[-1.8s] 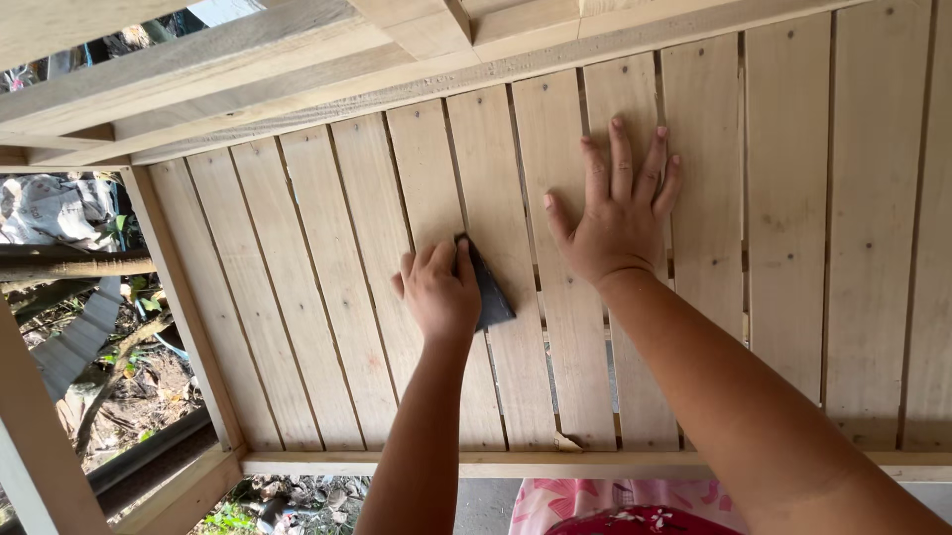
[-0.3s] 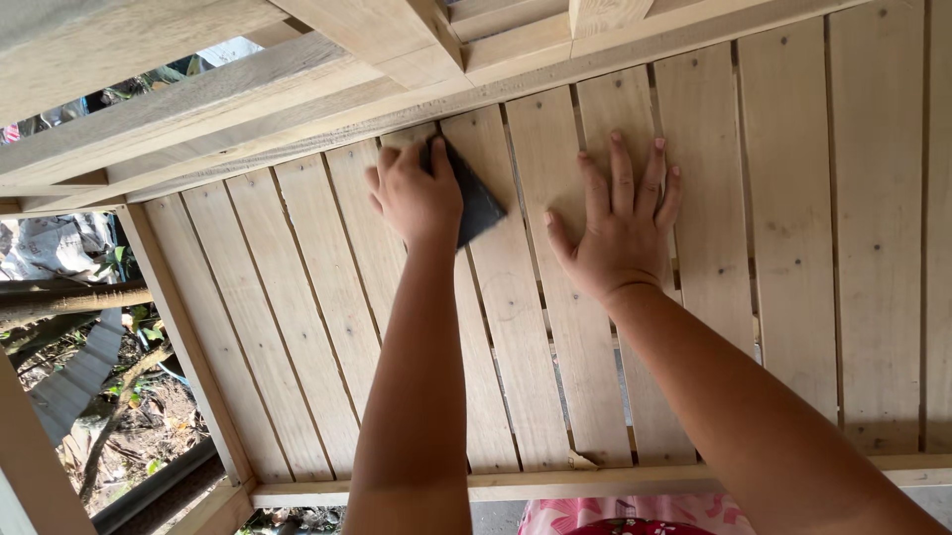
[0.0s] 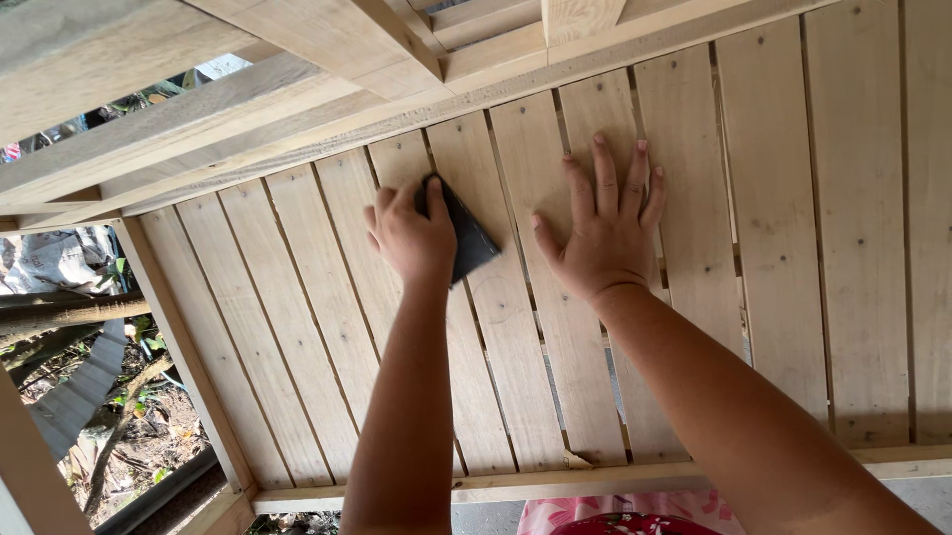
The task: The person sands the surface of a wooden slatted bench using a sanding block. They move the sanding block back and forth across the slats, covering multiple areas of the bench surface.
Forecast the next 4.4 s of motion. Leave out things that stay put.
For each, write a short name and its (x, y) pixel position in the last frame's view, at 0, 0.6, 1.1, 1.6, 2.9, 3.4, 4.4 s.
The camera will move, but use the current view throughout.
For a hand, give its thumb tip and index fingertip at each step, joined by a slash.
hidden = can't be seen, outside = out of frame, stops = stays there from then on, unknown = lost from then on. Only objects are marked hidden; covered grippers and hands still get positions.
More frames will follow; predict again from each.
dark folded sandpaper block: (461, 233) (457, 201) (463, 185) (516, 400) (529, 398) (517, 303) (455, 373)
left hand: (434, 172)/(419, 175) (424, 155)/(415, 160) (427, 151)/(423, 148) (493, 363)/(490, 377) (503, 364)/(498, 368) (486, 282)/(470, 274) (446, 345)/(448, 349)
right hand: (540, 216)/(574, 157) (540, 216)/(573, 158) (543, 218)/(576, 157) (543, 201)/(576, 133) (548, 200)/(580, 129) (562, 192)/(594, 122) (472, 380)/(472, 370)

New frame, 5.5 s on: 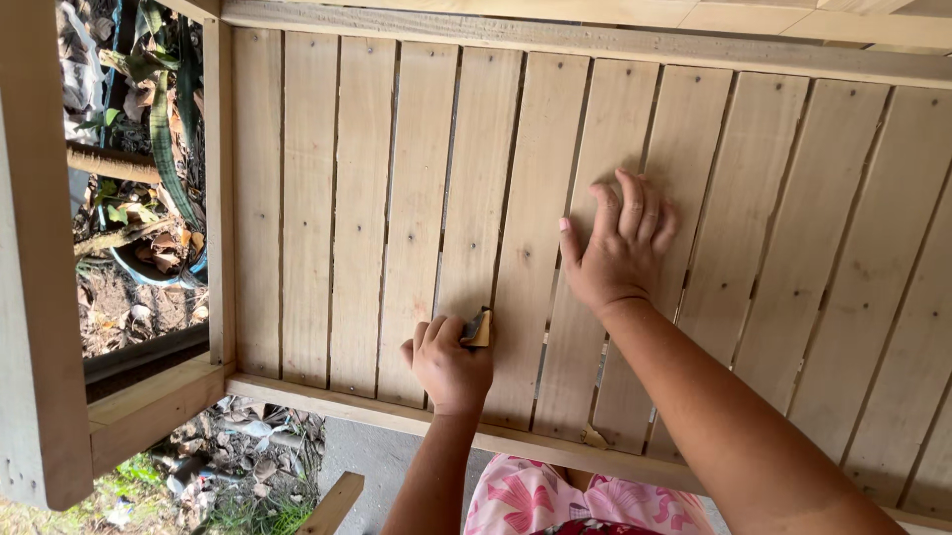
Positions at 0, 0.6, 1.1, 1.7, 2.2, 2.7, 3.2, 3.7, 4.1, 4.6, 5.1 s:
dark folded sandpaper block: (476, 330) (475, 329) (465, 345) (474, 329) (470, 320) (472, 296) (473, 277) (474, 240) (476, 209) (485, 133) (483, 114)
left hand: (480, 308)/(468, 334) (477, 323)/(466, 349) (463, 330)/(458, 337) (478, 312)/(467, 336) (464, 323)/(459, 331) (471, 302)/(463, 320) (480, 251)/(470, 276) (472, 230)/(469, 249) (474, 206)/(470, 229) (485, 136)/(475, 158) (488, 102)/(477, 126)
right hand: (567, 221)/(600, 188) (563, 221)/(595, 182) (562, 219)/(595, 181) (564, 218)/(596, 178) (563, 218)/(596, 180) (561, 223)/(593, 185) (557, 225)/(589, 187) (553, 224)/(583, 189) (552, 225)/(579, 181) stops

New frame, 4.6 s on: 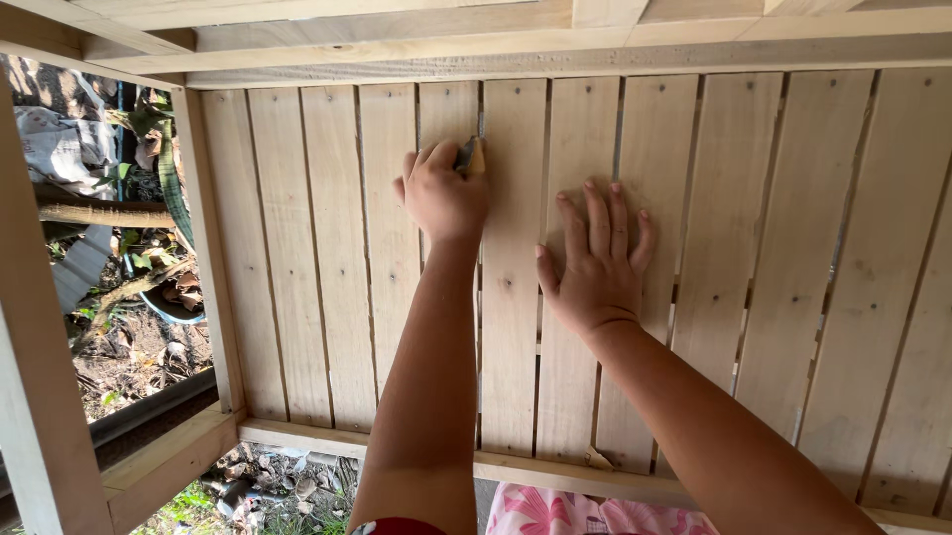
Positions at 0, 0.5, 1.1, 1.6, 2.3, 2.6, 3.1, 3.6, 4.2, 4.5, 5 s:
dark folded sandpaper block: (470, 159) (466, 140) (460, 138) (463, 148) (468, 335) (470, 350) (474, 366) (472, 365) (474, 113) (467, 324) (475, 137)
left hand: (471, 162)/(464, 185) (469, 128)/(461, 153) (458, 145)/(459, 140) (465, 143)/(459, 154) (472, 328)/(462, 348) (472, 357)/(460, 379) (477, 352)/(464, 370) (475, 346)/(465, 370) (466, 111)/(465, 119) (471, 310)/(454, 315) (472, 131)/(463, 157)

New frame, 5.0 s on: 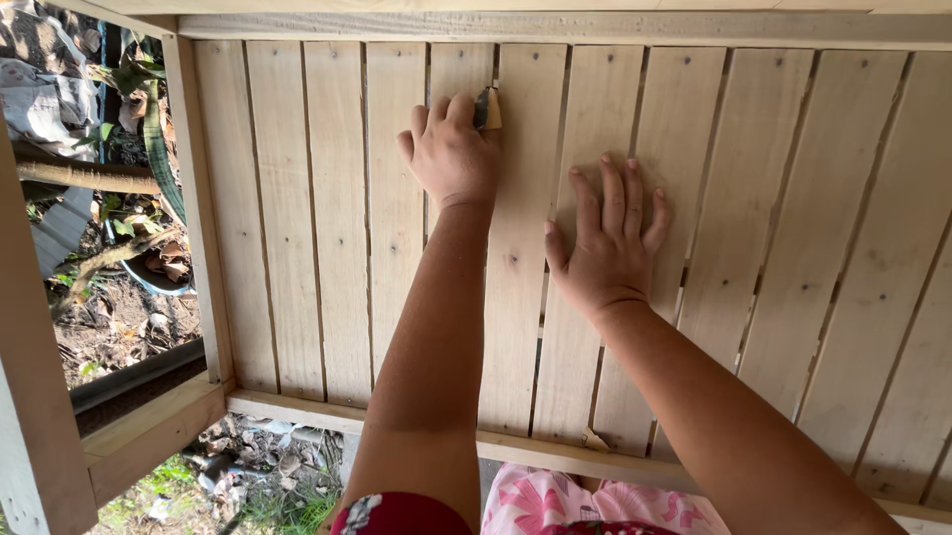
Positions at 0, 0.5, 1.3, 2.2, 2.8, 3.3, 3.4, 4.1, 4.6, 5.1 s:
dark folded sandpaper block: (486, 110) (416, 298) (436, 214) (423, 200) (417, 168) (413, 248) (412, 180) (421, 243) (424, 283) (434, 200)
left hand: (484, 103)/(473, 130) (411, 302)/(409, 301) (433, 204)/(429, 215) (424, 185)/(419, 203) (422, 153)/(418, 159) (418, 232)/(412, 237) (418, 165)/(414, 163) (419, 225)/(414, 235) (428, 265)/(419, 264) (425, 222)/(425, 213)
right hand: (555, 223)/(580, 170) (563, 223)/(588, 169) (523, 195)/(574, 143) (509, 198)/(559, 148) (505, 203)/(554, 151) (500, 204)/(551, 152) (502, 205)/(553, 153) (505, 202)/(554, 150) (511, 196)/(561, 144) (517, 195)/(566, 141)

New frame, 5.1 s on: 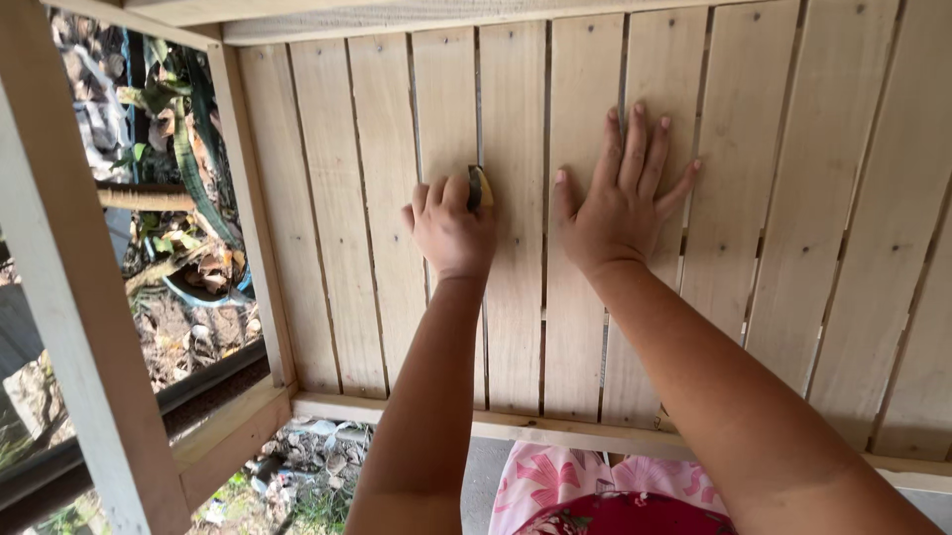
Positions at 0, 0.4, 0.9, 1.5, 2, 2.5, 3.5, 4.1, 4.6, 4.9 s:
dark folded sandpaper block: (478, 189) (479, 290) (482, 330) (479, 263) (480, 59) (440, 295) (439, 96) (425, 157) (426, 102) (423, 103)
left hand: (470, 211)/(469, 202) (480, 276)/(470, 279) (485, 325)/(475, 327) (486, 243)/(472, 249) (480, 59)/(469, 51) (445, 283)/(435, 303) (438, 109)/(432, 104) (427, 141)/(420, 137) (426, 120)/(421, 129) (424, 116)/(417, 119)
right hand: (568, 175)/(618, 115) (566, 175)/(616, 112) (564, 178)/(614, 115) (565, 181)/(614, 121) (570, 179)/(620, 119) (563, 154)/(617, 90) (565, 151)/(619, 87) (556, 153)/(612, 88) (554, 159)/(610, 97) (553, 159)/(608, 98)

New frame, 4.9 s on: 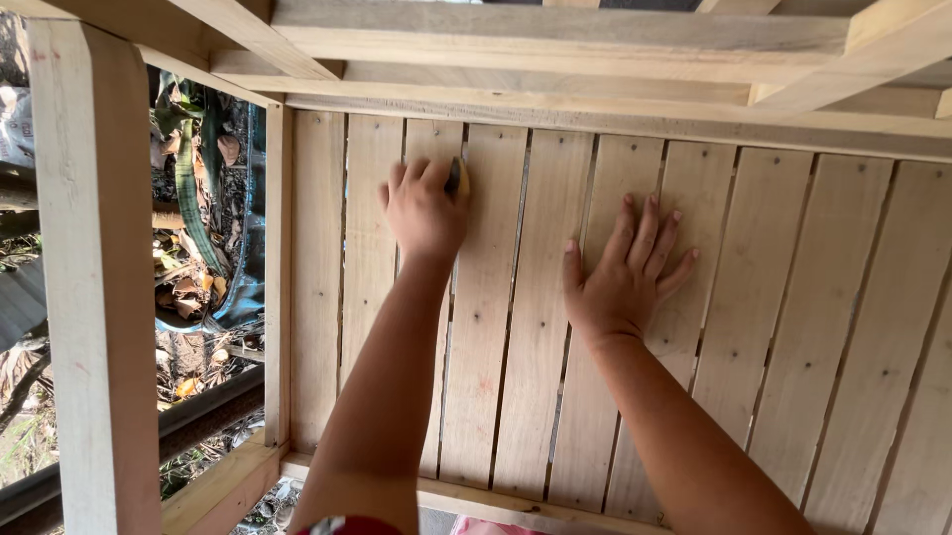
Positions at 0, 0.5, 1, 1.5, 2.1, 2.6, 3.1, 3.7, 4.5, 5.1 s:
dark folded sandpaper block: (457, 178) (454, 224) (457, 170) (453, 154) (453, 235) (454, 304) (449, 396) (460, 297) (408, 324) (414, 269)
left hand: (456, 190)/(449, 192) (458, 212)/(445, 229) (451, 169)/(448, 173) (451, 159)/(446, 172) (452, 235)/(442, 223) (453, 288)/(445, 303) (451, 381)/(441, 388) (467, 302)/(452, 301) (412, 313)/(402, 321) (418, 267)/(409, 262)
right hand: (575, 248)/(632, 201) (574, 247)/(631, 201) (572, 249)/(629, 204) (568, 252)/(623, 208) (573, 247)/(630, 202) (575, 245)/(634, 197) (579, 233)/(640, 183) (586, 227)/(647, 177) (516, 248)/(553, 190) (515, 257)/(548, 200)

